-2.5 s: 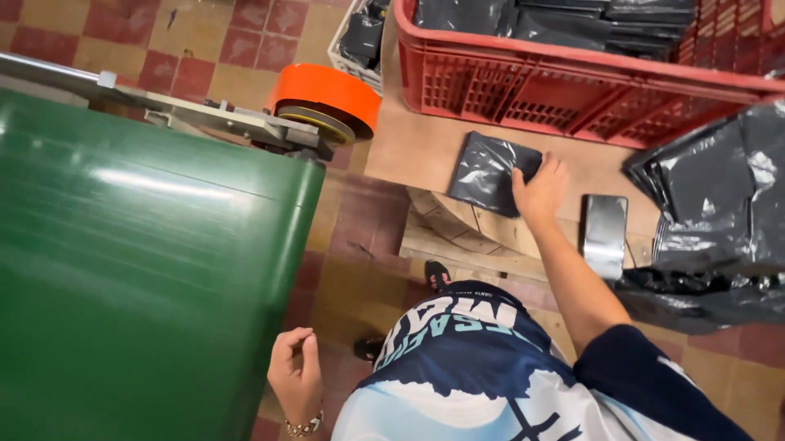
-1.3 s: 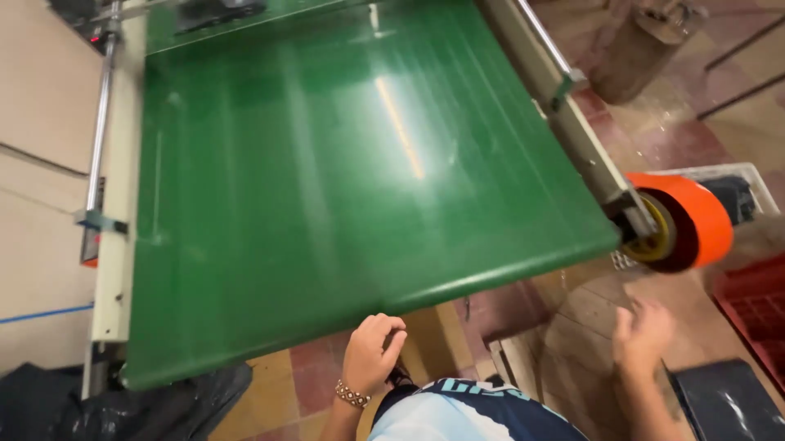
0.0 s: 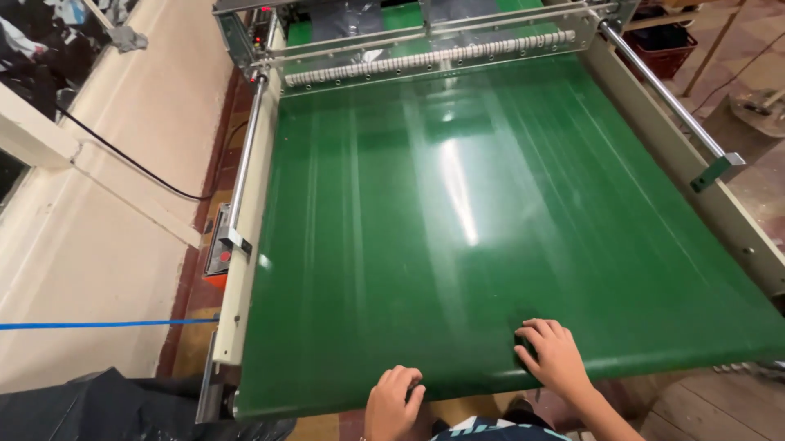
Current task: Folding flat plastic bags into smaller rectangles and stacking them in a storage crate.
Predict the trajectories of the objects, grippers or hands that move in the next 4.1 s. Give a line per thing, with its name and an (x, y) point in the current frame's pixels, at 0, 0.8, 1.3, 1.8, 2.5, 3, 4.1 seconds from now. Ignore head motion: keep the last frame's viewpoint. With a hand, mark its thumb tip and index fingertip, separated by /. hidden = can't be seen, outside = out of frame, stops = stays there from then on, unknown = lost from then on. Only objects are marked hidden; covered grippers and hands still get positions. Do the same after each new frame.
black plastic bag: hidden (517, 67) (517, 67) (517, 67) (596, 245) (612, 204) (554, 205)
left hand: (420, 388)/(419, 382) (508, 360)/(506, 357) (548, 366)/(546, 353) (555, 368)/(556, 333) (565, 366)/(558, 361) (544, 353)/(548, 351) (551, 232)/(537, 220)
right hand: (517, 348)/(519, 336) (599, 329)/(600, 318) (637, 332)/(643, 319) (646, 325)/(681, 311) (666, 341)/(689, 331) (726, 340)/(697, 320) (555, 207)/(562, 192)

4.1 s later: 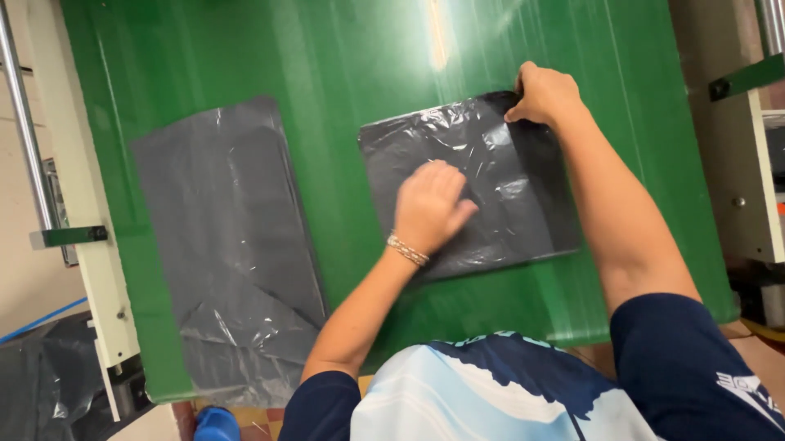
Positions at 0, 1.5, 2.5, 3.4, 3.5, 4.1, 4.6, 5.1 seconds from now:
black plastic bag: (472, 186) (467, 241) (517, 249) (509, 240) stops
black plastic bag: (231, 251) (231, 251) (231, 251) (236, 279) (230, 277) (239, 285) (233, 251) (263, 179)
left hand: (476, 203)/(458, 186) (426, 280)/(403, 229) (480, 226)/(461, 228) (228, 373)/(228, 373) (223, 402)/(224, 399) (265, 351)/(232, 316) (219, 324)/(249, 311) (182, 212)/(179, 215)
right hand: (507, 121)/(523, 91) (510, 223)/(542, 180) (547, 276)/(542, 283) (293, 356)/(282, 311) (300, 357)/(281, 323) (313, 393)/(284, 393) (298, 321)/(277, 308) (264, 126)/(280, 111)

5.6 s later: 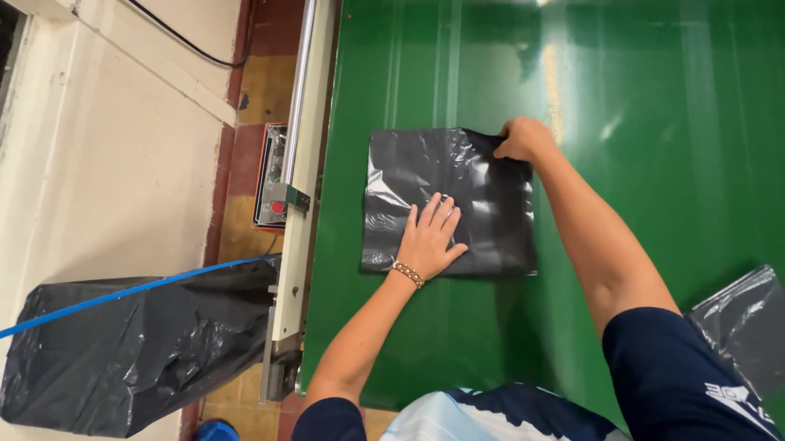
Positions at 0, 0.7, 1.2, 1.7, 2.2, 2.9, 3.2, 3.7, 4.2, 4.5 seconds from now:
black plastic bag: (743, 325) (743, 325) (743, 325) (743, 325) (743, 325) (743, 325) (743, 325) (743, 332) (731, 325) outside
black plastic bag: (449, 202) (450, 243) (445, 249) (450, 251) (462, 286) (477, 292) (582, 345) (770, 341) (753, 332) outside
left hand: (469, 245)/(458, 209) (379, 221)/(361, 206) (431, 259)/(409, 216) (395, 280)/(388, 285) (408, 255)/(420, 264) (446, 271)/(435, 265) (563, 346)/(553, 339) (738, 306)/(716, 292) (721, 296)/(703, 270) (776, 348)/outside
right hand: (494, 155)/(505, 138) (507, 281)/(504, 269) (452, 265)/(471, 216) (415, 306)/(410, 267) (474, 323)/(467, 324) (521, 330)/(518, 316) (580, 357)/(610, 330) outside (784, 362)/outside outside

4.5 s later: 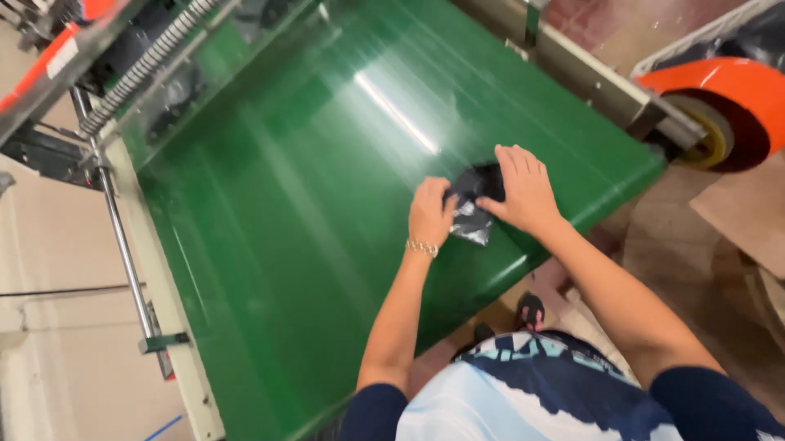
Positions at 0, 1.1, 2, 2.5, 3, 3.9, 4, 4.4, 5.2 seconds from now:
black plastic bag: (476, 203) outside outside outside outside hidden hidden hidden hidden
black plastic bag: (475, 201) outside outside outside outside hidden hidden hidden hidden
black plastic bag: hidden hidden hidden hidden hidden (237, 91) (237, 91) (237, 91) (400, 181)
left hand: (455, 197)/(450, 186) outside outside outside (783, 314)/(781, 274) (402, 361)/(406, 353) (396, 364)/(400, 356) (401, 358)/(401, 351) (479, 301)/(457, 276)
right hand: (481, 205)/(500, 149) outside outside outside outside (454, 270)/(452, 261) (452, 265)/(450, 256) (471, 223)/(475, 205) (535, 211)/(556, 201)

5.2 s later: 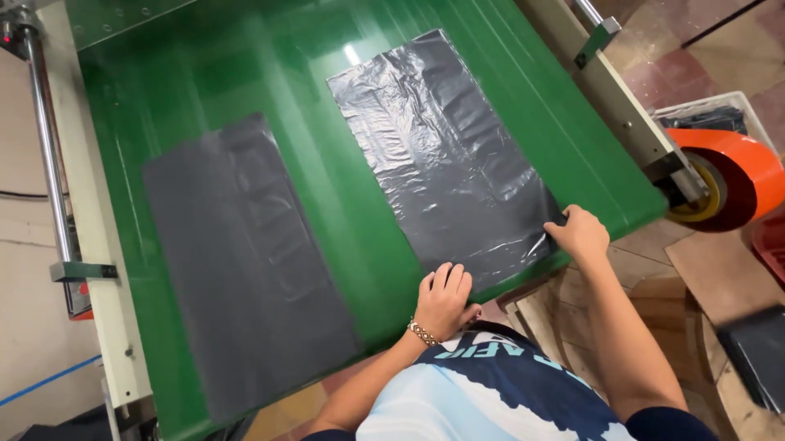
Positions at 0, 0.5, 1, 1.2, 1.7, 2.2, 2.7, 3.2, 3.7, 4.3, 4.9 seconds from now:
black plastic bag: (444, 162) (452, 161) (447, 159) (441, 162) (440, 158) (444, 176) (454, 194) (451, 192) (454, 197) (478, 199) (473, 200)
left hand: (483, 303)/(468, 274) (442, 287)/(441, 281) (387, 151)/(375, 145) (373, 137)/(362, 141) (401, 140)/(387, 137) (348, 168)/(384, 170) (382, 207)/(363, 197) (441, 213)/(416, 179) (421, 239)/(417, 243) (447, 199)/(433, 204) (453, 249)/(415, 227)
right hand: (545, 226)/(564, 222) (562, 210)/(553, 202) (499, 131)/(511, 130) (472, 117)/(480, 114) (464, 118)/(470, 103) (503, 171)/(498, 169) (518, 208)/(511, 202) (445, 201)/(453, 159) (439, 256)/(424, 220) (497, 209)/(487, 208) (487, 256)/(485, 238)

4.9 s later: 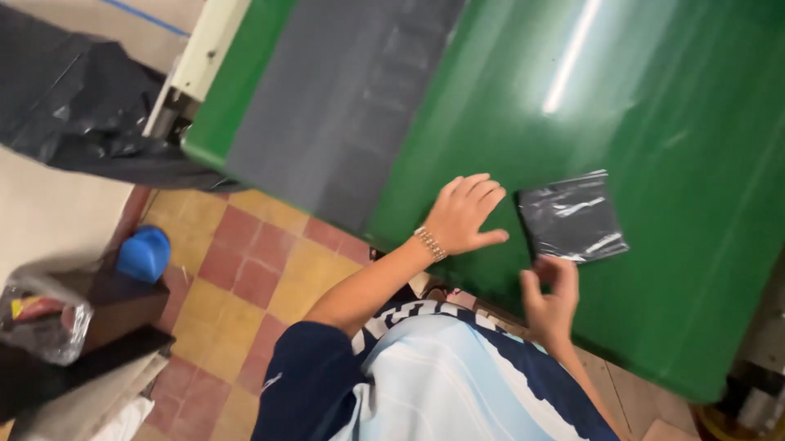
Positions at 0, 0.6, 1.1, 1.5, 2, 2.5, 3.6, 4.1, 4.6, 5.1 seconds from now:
black plastic bag: (343, 92) (363, 81) (372, 59) (414, 40) (413, 49) (401, 32) (376, 49) (373, 97) (400, 99) (396, 104)
left hand: (511, 239)/(503, 190) (263, 193)/(266, 155) (270, 68)/(275, 63) outside outside outside (314, 61)/outside (333, 108)/(330, 104) (370, 59)/(355, 56) (376, 76)/(363, 68)
right hand: (527, 272)/(543, 258) (349, 239)/(345, 187) (366, 185)/(370, 165) outside outside outside (397, 46)/(437, 11) (318, 121)/(315, 102) (399, 108)/(398, 103) (395, 127)/(414, 126)

